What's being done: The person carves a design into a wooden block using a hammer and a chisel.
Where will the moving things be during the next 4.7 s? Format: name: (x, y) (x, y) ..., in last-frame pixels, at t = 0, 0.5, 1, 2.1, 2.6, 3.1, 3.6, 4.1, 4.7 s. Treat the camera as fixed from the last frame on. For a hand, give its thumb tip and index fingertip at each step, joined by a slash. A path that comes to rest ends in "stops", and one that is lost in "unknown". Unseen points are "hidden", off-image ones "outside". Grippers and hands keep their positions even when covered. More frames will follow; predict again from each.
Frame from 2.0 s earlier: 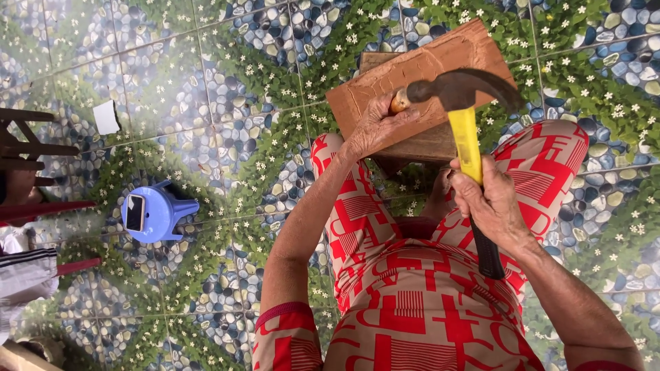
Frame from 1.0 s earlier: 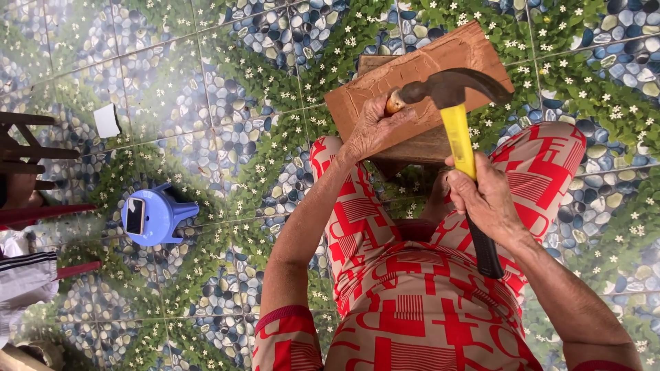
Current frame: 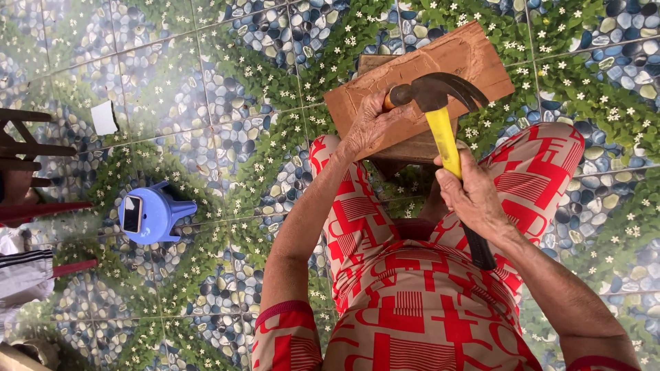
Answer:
yellow-handled claw hammer: (445, 147) (455, 144) (452, 141) (454, 144) (453, 146) (459, 148) (450, 156) (454, 159) (449, 161)
left hand: (409, 113)/(403, 93) (412, 114)/(404, 94) (413, 109)/(403, 93) (417, 117)/(407, 91) (413, 115)/(404, 91) (417, 118)/(407, 96) (419, 118)/(410, 102) (429, 123)/(414, 95) (423, 124)/(410, 97)
right hand: (440, 172)/(437, 165) (446, 168)/(443, 163) (443, 166)/(440, 161) (446, 170)/(441, 164) (445, 172)/(442, 168) (446, 175)/(444, 169) (442, 182)/(439, 176) stops

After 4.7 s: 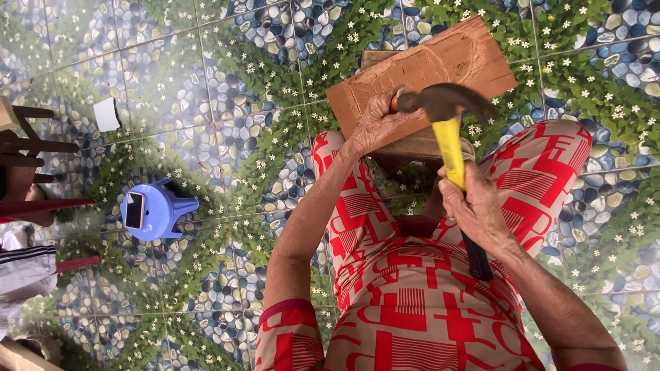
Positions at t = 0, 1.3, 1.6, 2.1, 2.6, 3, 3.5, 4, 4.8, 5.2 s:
yellow-handled claw hammer: (453, 158) (447, 160) (444, 150) (452, 144) (458, 138) (456, 141) (448, 140) (451, 139) (457, 135) (463, 133)
wooden-handled chisel: (394, 104) (388, 99) (388, 101) (389, 98) (391, 96) (392, 93) (389, 93) stops
left hand: (426, 120)/(414, 93) (400, 107)/(403, 96) (414, 115)/(407, 94) (415, 110)/(405, 94) (409, 101)/(400, 94) (414, 106)/(404, 96) (410, 96)/(398, 92) (410, 101)/(407, 87) (411, 98)/(406, 90) (405, 101)/(396, 102)
right hand: (445, 182)/(442, 177) (440, 185)/(436, 180) (438, 175)/(435, 169) (445, 171)/(441, 165) (445, 163)/(444, 157) (444, 166)/(442, 161) (441, 166)/(438, 160) (443, 165)/(440, 160) (446, 160)/(444, 155) (456, 157)/(448, 156)

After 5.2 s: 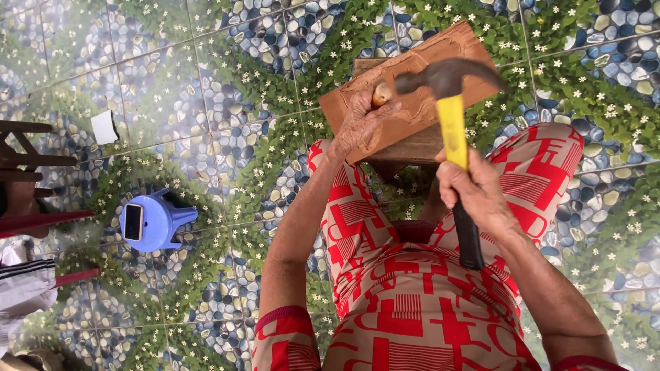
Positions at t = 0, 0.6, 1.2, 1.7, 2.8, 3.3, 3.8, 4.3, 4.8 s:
yellow-handled claw hammer: (454, 138) (530, 98) (518, 125) (527, 160) (613, 144) (492, 179) (477, 186) (447, 157) (452, 154)
wooden-handled chisel: (379, 97) (331, 102) (331, 107) (340, 109) (361, 76) (380, 102) (389, 111) (387, 114) (384, 114)
carved wooden block: (410, 92) (414, 93) (411, 99) (417, 109) stops
left hand: (397, 107)/(388, 108) (337, 109)/(331, 92) (339, 113)/(332, 98) (348, 115)/(340, 99) (380, 80)/(379, 72) (402, 109)/(388, 115) (406, 120)/(393, 116) (412, 129)/(397, 104) (404, 124)/(394, 113)
right hand: (448, 162)/(441, 160) (516, 97)/(512, 107) (502, 129)/(503, 138) (509, 159)/(508, 173) (581, 157)/(582, 150) (486, 188)/(474, 190) (469, 197)/(463, 194) (440, 177)/(436, 170) (446, 176)/(441, 168)

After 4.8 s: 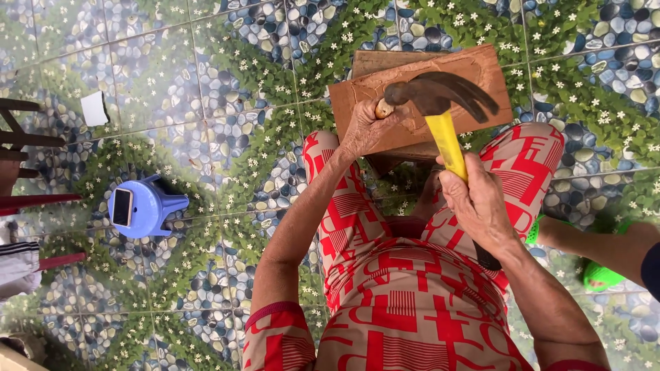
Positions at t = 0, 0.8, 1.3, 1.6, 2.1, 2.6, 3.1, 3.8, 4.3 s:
yellow-handled claw hammer: (451, 151) (453, 148) (448, 151) (467, 170) (451, 154) (451, 161) (434, 159) (443, 161) (441, 164)
right hand: (444, 173)/(440, 166) (447, 171)/(441, 166) (440, 170)/(435, 167) (449, 184)/(440, 179) (441, 166)/(434, 162) (442, 173)/(435, 169) (426, 169)/(422, 168) (433, 172)/(429, 169) (429, 172)/(423, 169)

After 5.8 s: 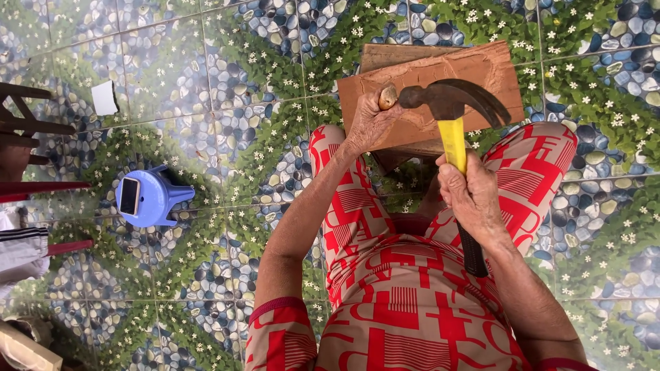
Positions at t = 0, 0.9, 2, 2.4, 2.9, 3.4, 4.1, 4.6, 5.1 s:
yellow-handled claw hammer: (455, 154) (446, 152) (464, 155) (469, 159) (460, 162) (449, 163) (459, 164) (451, 162) (469, 158)
wooden-handled chisel: (387, 99) (391, 107) (396, 109) (398, 112) (395, 110) (393, 113) (396, 111) (395, 112) (385, 93)
left hand: (411, 110)/(399, 107) (414, 118)/(408, 103) (416, 124)/(410, 113) (412, 127)/(407, 112) (412, 123)/(406, 110) (412, 124)/(405, 112) (414, 122)/(404, 114) (412, 119)/(402, 113) (407, 102)/(395, 102)

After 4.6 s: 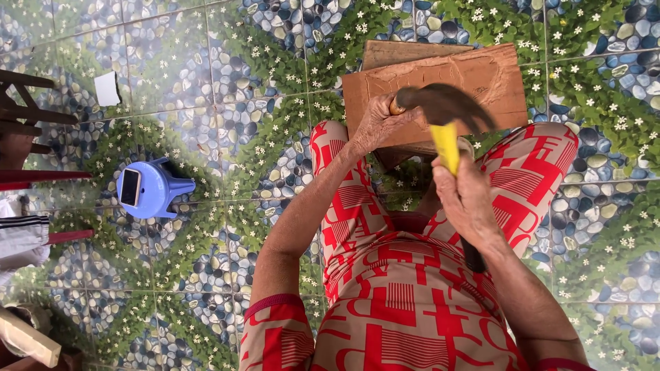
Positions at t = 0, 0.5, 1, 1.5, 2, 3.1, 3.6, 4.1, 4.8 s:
yellow-handled claw hammer: (450, 158) (468, 154) (461, 153) (463, 140) (456, 148) (478, 165) (469, 189) (459, 190) (451, 168)
wooden-handled chisel: (396, 107) (386, 88) (391, 97) (388, 99) (393, 104) (369, 87) (360, 104) (359, 86) (395, 48)
carved wooden block: (435, 99) (435, 99) (435, 99) (435, 99) (435, 99) (435, 99) (436, 97) (440, 96) (451, 85)
left hand: (413, 115)/(403, 109) (408, 98)/(396, 98) (410, 107)/(404, 102) (409, 109)/(398, 108) (413, 107)/(396, 110) (391, 91)/(380, 91) (364, 108)/(351, 104) (363, 96)/(348, 91) (418, 53)/(392, 65)
right hand: (442, 168)/(437, 169) (457, 164)/(448, 165) (452, 163)/(445, 164) (456, 151)/(451, 153) (447, 159)/(442, 162) (471, 164)/(462, 165) (459, 184)/(455, 191) (446, 183)/(445, 196) (440, 165)/(436, 164)

